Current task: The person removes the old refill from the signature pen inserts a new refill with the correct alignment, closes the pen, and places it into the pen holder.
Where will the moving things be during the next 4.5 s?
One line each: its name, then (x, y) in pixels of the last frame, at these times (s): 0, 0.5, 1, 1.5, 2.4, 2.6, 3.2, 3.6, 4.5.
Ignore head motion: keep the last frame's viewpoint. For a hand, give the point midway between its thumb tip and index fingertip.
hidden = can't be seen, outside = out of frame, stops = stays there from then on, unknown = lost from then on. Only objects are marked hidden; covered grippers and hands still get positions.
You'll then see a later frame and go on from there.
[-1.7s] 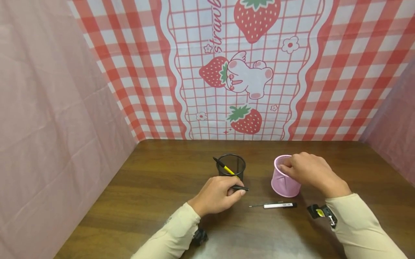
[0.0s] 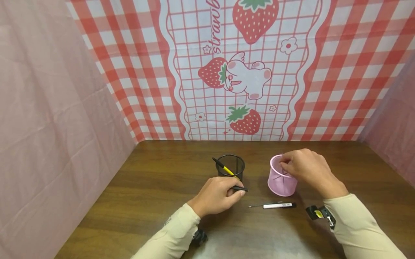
thin pen refill: (283, 170) (283, 166) (282, 162) (282, 158) (285, 148) (284, 148) (275, 151) (274, 159) (275, 166)
right hand: (283, 163) (282, 159) (283, 155) (284, 152) (287, 147) (286, 147) (279, 153) (277, 161) (277, 166)

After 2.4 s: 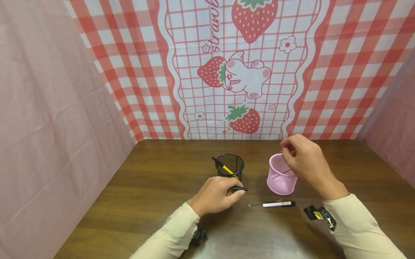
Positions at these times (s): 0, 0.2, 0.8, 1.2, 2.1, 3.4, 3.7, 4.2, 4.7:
thin pen refill: (285, 147) (283, 147) (274, 150) (273, 158) (274, 165) (274, 165) (271, 168) (267, 173) (263, 182)
right hand: (286, 146) (286, 146) (278, 152) (276, 160) (276, 165) (277, 166) (275, 168) (272, 174) (268, 182)

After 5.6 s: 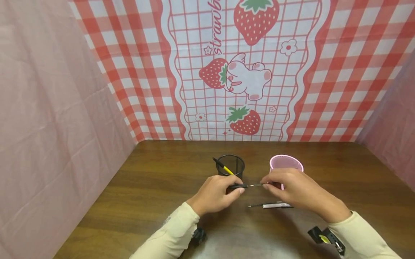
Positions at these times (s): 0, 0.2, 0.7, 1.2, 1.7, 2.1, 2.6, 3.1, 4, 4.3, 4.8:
right hand: (266, 186) (265, 186) (263, 187) (263, 187) (262, 187) (261, 188) (259, 188) (259, 190) (257, 189) stops

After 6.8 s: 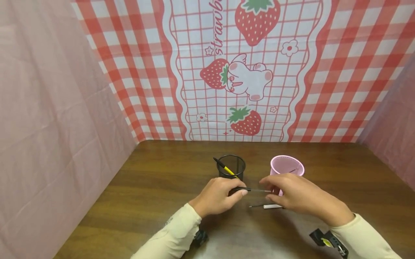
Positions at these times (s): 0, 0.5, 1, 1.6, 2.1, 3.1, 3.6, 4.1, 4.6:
white pen barrel with black end: (274, 206) (274, 206) (274, 206) (272, 206) (272, 209) (270, 202) (273, 197) (275, 194) (279, 190)
right hand: (266, 191) (277, 198) (280, 203) (280, 209) (282, 210) (281, 205) (284, 201) (284, 198) (285, 193)

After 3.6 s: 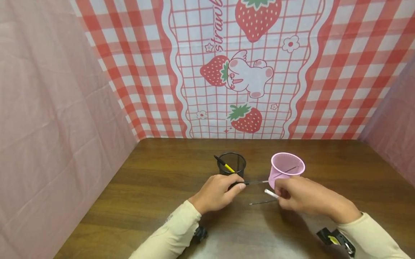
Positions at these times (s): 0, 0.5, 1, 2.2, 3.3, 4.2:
white pen barrel with black end: (274, 195) (276, 192) (279, 188) (277, 185) (271, 186) (266, 186)
right hand: (285, 199) (284, 196) (285, 191) (279, 189) (271, 187) (265, 187)

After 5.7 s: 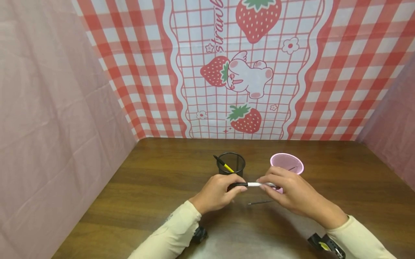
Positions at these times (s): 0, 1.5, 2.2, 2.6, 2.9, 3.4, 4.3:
right hand: (261, 186) (269, 185) (268, 185) (266, 185) (268, 187) (271, 187) (268, 185)

